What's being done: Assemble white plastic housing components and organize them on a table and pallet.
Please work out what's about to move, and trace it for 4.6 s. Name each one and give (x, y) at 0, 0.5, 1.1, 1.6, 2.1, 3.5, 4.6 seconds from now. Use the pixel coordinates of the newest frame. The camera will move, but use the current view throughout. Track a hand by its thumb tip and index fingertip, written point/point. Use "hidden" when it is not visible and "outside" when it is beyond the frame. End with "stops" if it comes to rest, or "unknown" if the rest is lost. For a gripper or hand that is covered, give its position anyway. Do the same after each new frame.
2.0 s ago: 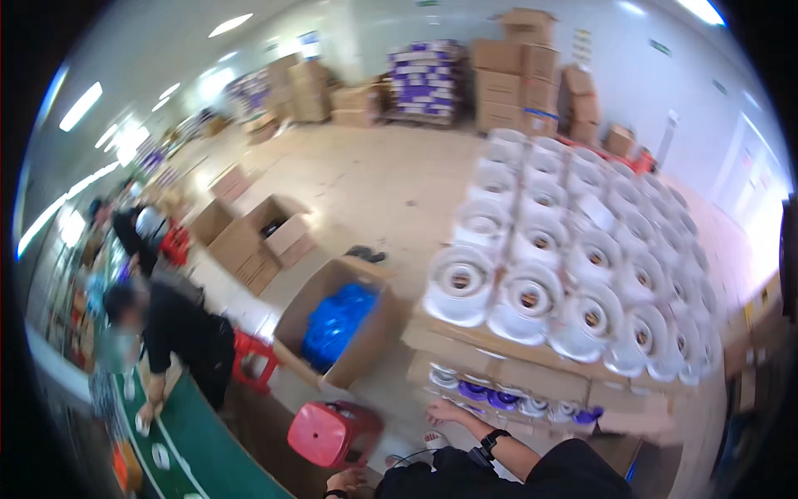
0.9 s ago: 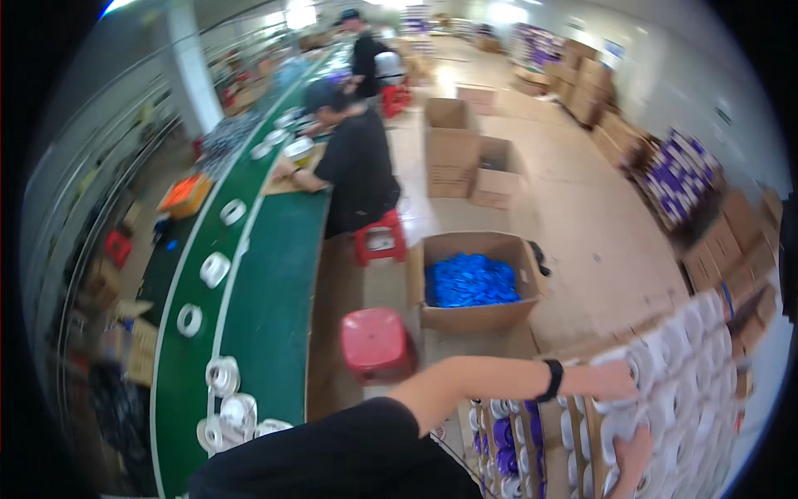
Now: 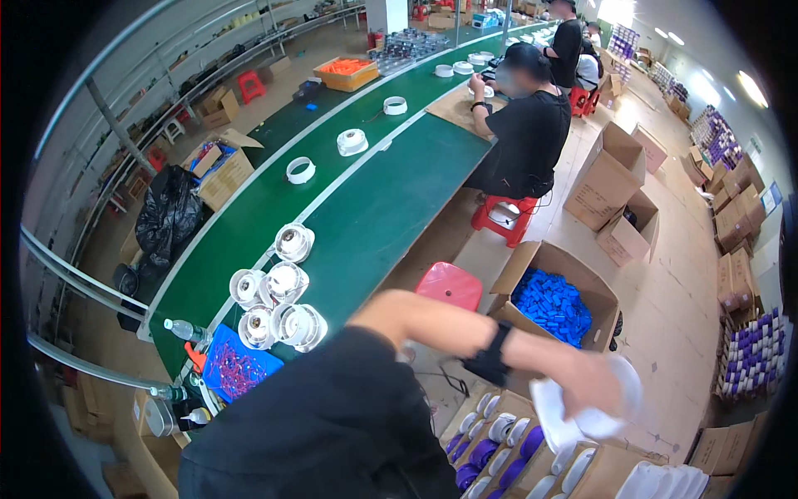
white plastic housing with ring: (589, 399) (372, 196) (354, 197) (361, 175) stops
white plastic housing with ring: hidden hidden (419, 218) (397, 197) stops
left hand: (574, 420)/(601, 415) (370, 211)/(371, 201) (350, 210)/(351, 211) (362, 182)/(366, 168) (365, 246)/(364, 245) outside (273, 183)/(272, 178)
right hand: outside (608, 486)/(635, 481) (418, 233)/(416, 224) (393, 218)/(390, 200) (445, 317)/(446, 319) outside (550, 452)/(559, 458)

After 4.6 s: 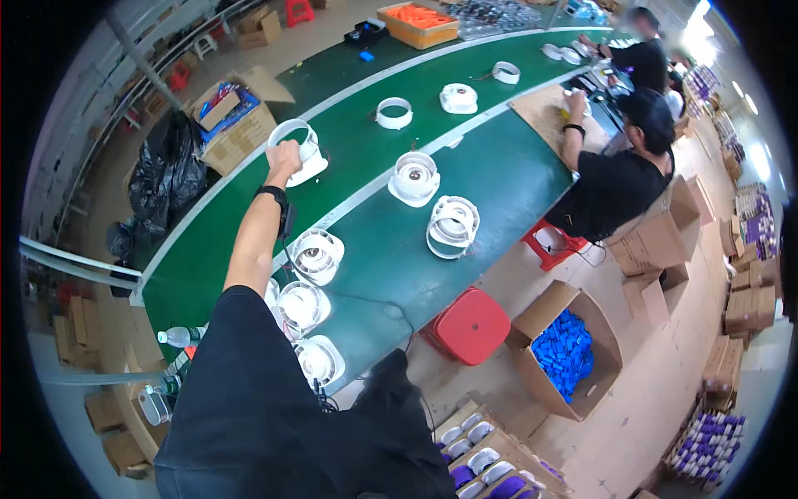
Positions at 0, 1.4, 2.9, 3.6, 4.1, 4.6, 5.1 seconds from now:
white plastic housing with ring: (453, 226) (453, 226) (483, 218) (499, 211) (526, 187) (525, 169) (516, 167)
white plastic housing base: (301, 157) (307, 185) stops
white plastic housing with ring: hidden (500, 189) (495, 158) (510, 150) (497, 133) stops
white plastic ring with wire: (292, 141) (247, 227) (247, 227) (247, 227) (247, 227) (247, 227) hidden
left hand: (296, 163)/(295, 154) (392, 224)/(396, 222) (472, 221)/(465, 199) (495, 167)/(488, 165) (474, 195)/(478, 195) (463, 211)/(468, 210) (448, 214)/(457, 208)
right hand: outside (493, 206)/(499, 188) (494, 237)/(507, 236) (512, 223)/(512, 229) (535, 201)/(533, 202) (534, 175)/(537, 194) (471, 376)/(471, 383)

